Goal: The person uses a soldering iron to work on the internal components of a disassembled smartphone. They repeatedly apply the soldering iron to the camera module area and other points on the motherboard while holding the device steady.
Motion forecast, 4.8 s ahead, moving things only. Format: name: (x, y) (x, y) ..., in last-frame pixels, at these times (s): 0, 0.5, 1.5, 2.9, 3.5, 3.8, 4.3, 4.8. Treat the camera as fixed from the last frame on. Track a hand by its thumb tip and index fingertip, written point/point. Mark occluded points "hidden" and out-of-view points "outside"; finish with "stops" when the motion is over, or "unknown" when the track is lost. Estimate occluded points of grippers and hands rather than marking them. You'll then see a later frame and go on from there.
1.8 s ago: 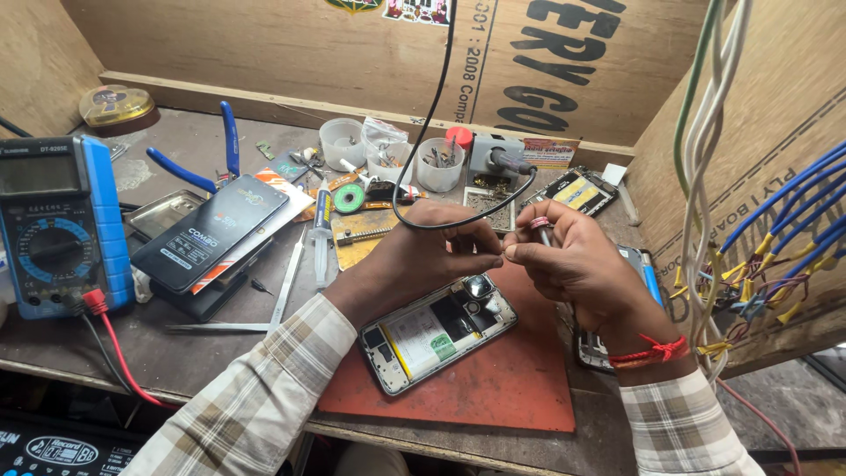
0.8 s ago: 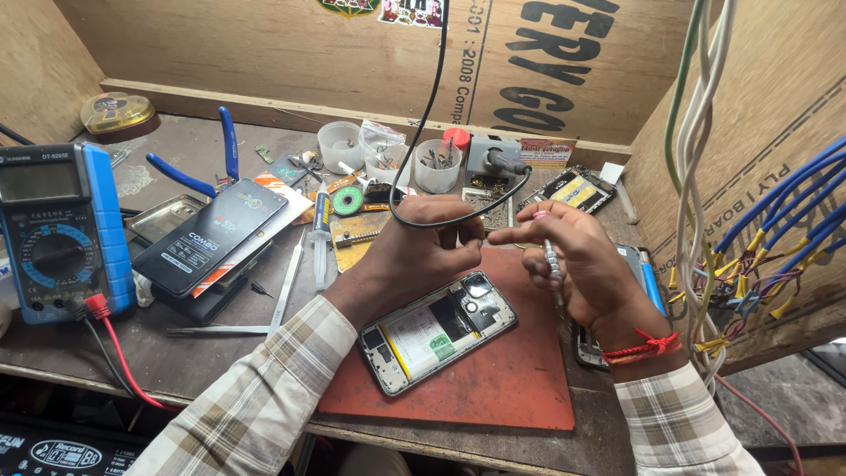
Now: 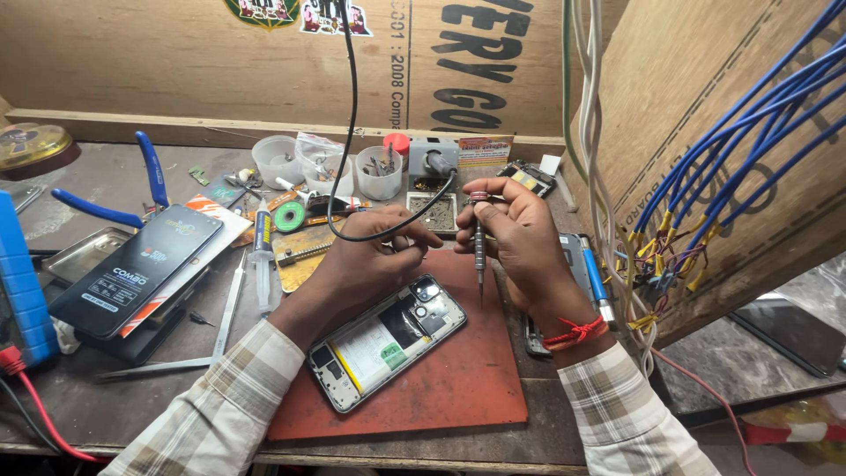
left hand: (415, 251)/(435, 245) (419, 251)/(434, 247) (428, 273)/(432, 267) (426, 278)/(435, 273) (425, 282)/(436, 279) stops

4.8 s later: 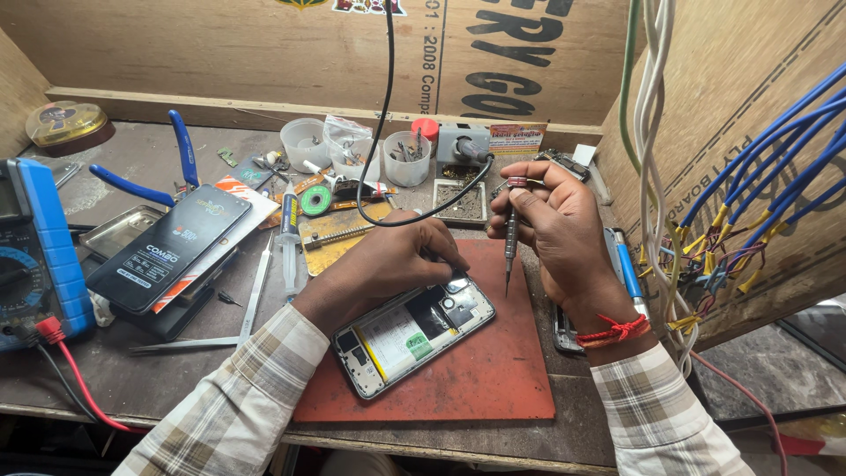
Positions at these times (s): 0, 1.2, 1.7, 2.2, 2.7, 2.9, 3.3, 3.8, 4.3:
silver precision screwdriver with red cap: (510, 234) (512, 234) (506, 225) (489, 220) (489, 222) (490, 222) (487, 222) (469, 230) (469, 230)
left hand: (449, 278)/(460, 270) (453, 269)/(456, 260) (450, 256)/(459, 247) (451, 253)/(459, 233) stops
right hand: (514, 189)/(504, 175) (515, 189)/(506, 175) (515, 185)/(514, 167) (506, 184)/(522, 170) (509, 184)/(522, 170) (508, 184)/(521, 170) (497, 194)/(514, 176) (477, 220)/(485, 194) (464, 227)/(483, 187)

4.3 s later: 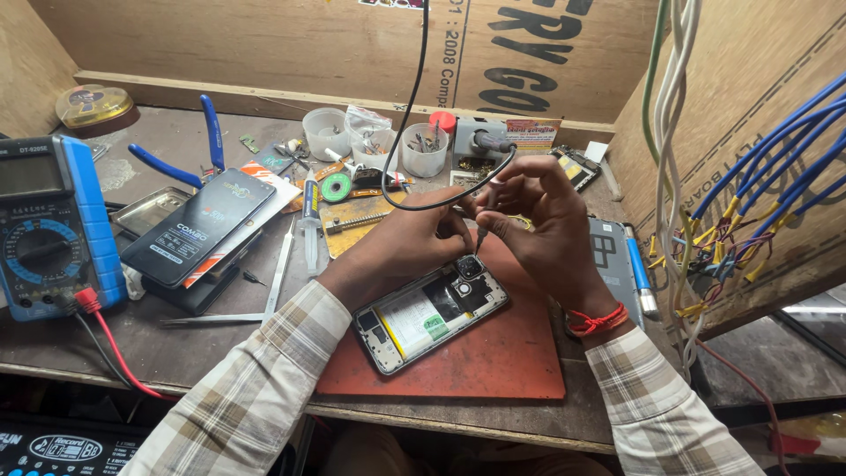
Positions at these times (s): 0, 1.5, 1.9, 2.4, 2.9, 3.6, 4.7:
silver precision screwdriver with red cap: (484, 219) (494, 201) (484, 204) (487, 206) (491, 208) (597, 155) (597, 220)
left hand: (469, 241)/(476, 220) (463, 239)/(474, 211) (459, 236)/(477, 200) (461, 237)/(475, 208) stops
right hand: (479, 217)/(499, 178) (481, 199)/(511, 162) (481, 204)/(502, 170) (477, 206)/(503, 170) (489, 200)/(511, 164) (586, 162)/(594, 142) (596, 243)/(592, 213)

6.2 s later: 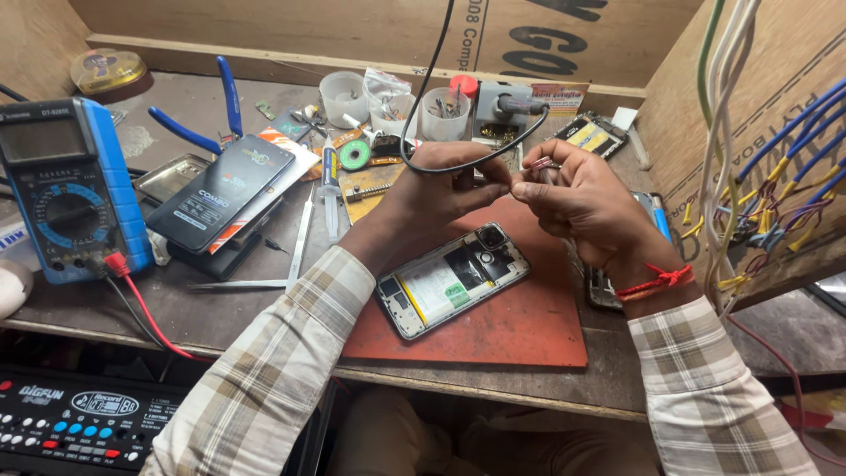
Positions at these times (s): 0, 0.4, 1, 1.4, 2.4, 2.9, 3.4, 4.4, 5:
silver precision screwdriver with red cap: (558, 193) (559, 199) (557, 206) (557, 201) (557, 195) (534, 190) (536, 191) (533, 178) (534, 177)
left hand: (501, 194)/(503, 182) (501, 199)/(498, 189) (488, 207)/(484, 199) (473, 226)/(471, 218) (472, 235)/(476, 223) (470, 236)/(473, 224) (471, 237)/(474, 226) (478, 220)/(478, 211) (474, 230)/(479, 223)
right hand: (518, 187)/(525, 166) (521, 182)/(529, 171) (524, 173)/(531, 160) (533, 163)/(529, 151) (551, 164)/(534, 143) (546, 144)/(540, 128) (547, 144)/(541, 126) (553, 140)/(556, 118) (556, 138)/(559, 117)

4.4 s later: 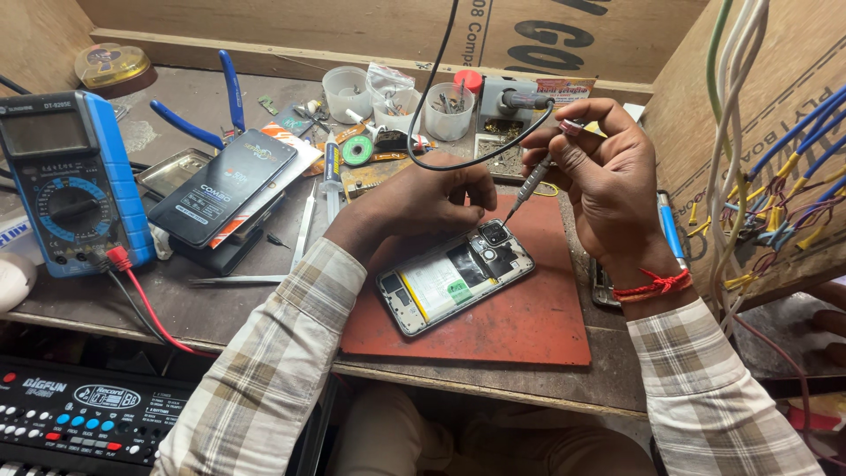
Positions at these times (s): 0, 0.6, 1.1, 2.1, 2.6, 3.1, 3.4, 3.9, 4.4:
silver precision screwdriver with red cap: (537, 175) (538, 174) (540, 174) (524, 175) (520, 177) stops
right hand: (558, 136)/(561, 114) (561, 133)/(564, 113) (562, 134)/(566, 112) (543, 136)/(562, 121) (539, 141)/(558, 124) (537, 142)/(556, 124) (535, 143)/(555, 126) (534, 145)/(556, 128) (526, 150)/(548, 132)

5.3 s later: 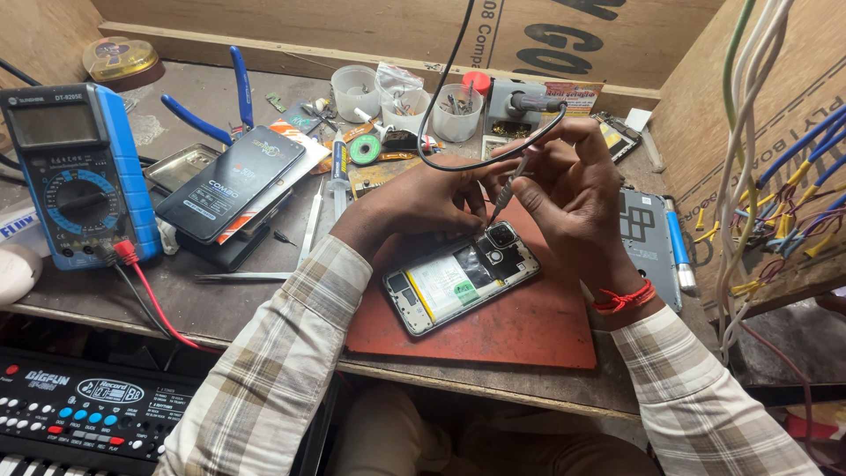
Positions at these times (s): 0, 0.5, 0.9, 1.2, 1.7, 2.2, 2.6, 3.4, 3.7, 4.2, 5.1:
silver precision screwdriver with red cap: (510, 185) (509, 187) (503, 181) (504, 180) (508, 179) (507, 178) (536, 158) (623, 184) (648, 227) (660, 217) (640, 230)
left hand: (485, 228)/(493, 200) (484, 228)/(512, 177) (481, 226)/(513, 166) (485, 225)/(499, 191) (483, 228)/(491, 203) (483, 227)/(493, 200) (483, 232)/(493, 202) (490, 230)/(489, 211) (488, 228)/(490, 205) (489, 227)/(494, 203) (484, 202)/(496, 198)
right hand: (510, 181)/(538, 142) (506, 182)/(536, 139) (500, 190)/(522, 139) (502, 186)/(525, 134) (494, 186)/(524, 131) (489, 187)/(526, 136) (512, 167)/(561, 127) (614, 188)/(611, 172) (629, 227)/(633, 204) (630, 225)/(645, 198) (624, 227)/(633, 203)

